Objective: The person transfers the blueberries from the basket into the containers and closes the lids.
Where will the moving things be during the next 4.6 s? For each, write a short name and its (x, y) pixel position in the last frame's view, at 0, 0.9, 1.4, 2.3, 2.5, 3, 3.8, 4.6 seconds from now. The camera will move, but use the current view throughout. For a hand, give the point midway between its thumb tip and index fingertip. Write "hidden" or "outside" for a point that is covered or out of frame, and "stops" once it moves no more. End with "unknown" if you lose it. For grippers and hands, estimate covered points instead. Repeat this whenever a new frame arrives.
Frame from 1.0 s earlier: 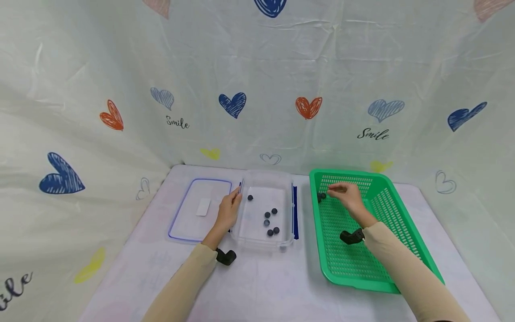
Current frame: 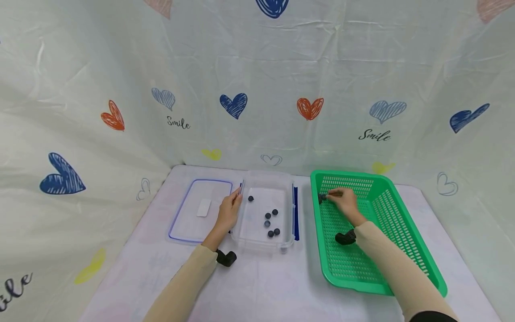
dark blueberry: (324, 197) (324, 197) (325, 196) (329, 195) (328, 194) (328, 192) (322, 191) (309, 191)
right hand: (327, 195) (324, 196) (325, 196) (328, 195) (328, 194) (327, 193) (321, 192) (307, 193)

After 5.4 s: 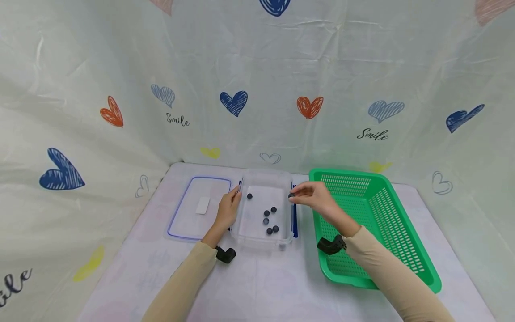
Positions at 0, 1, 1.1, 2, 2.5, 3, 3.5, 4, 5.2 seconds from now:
dark blueberry: (291, 195) (274, 224) stops
right hand: (288, 198) (288, 201) (291, 198) (320, 189) (322, 194) (320, 197) (319, 199) (318, 200) (322, 196)

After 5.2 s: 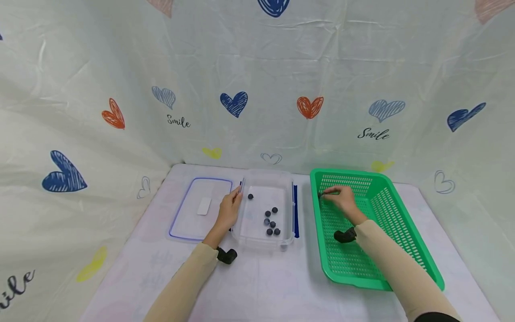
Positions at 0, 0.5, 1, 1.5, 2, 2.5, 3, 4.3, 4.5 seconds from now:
dark blueberry: (323, 193) (325, 189) (323, 187) (315, 187) (306, 187) (296, 190) (290, 194) (272, 219) (272, 219)
right hand: (323, 196) (325, 190) (324, 187) (314, 187) (304, 188) (295, 192) (288, 196) (320, 184) (323, 186)

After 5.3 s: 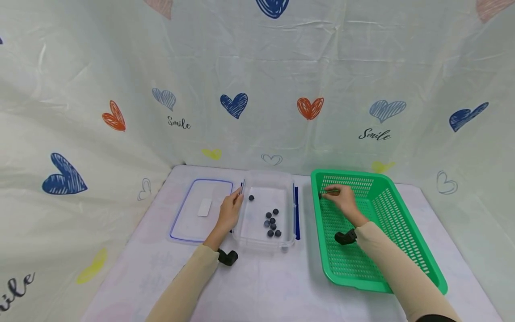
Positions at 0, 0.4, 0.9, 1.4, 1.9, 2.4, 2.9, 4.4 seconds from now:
right hand: (323, 194) (320, 195) (319, 197) (319, 196) (319, 196) (320, 195) (321, 194) (312, 193)

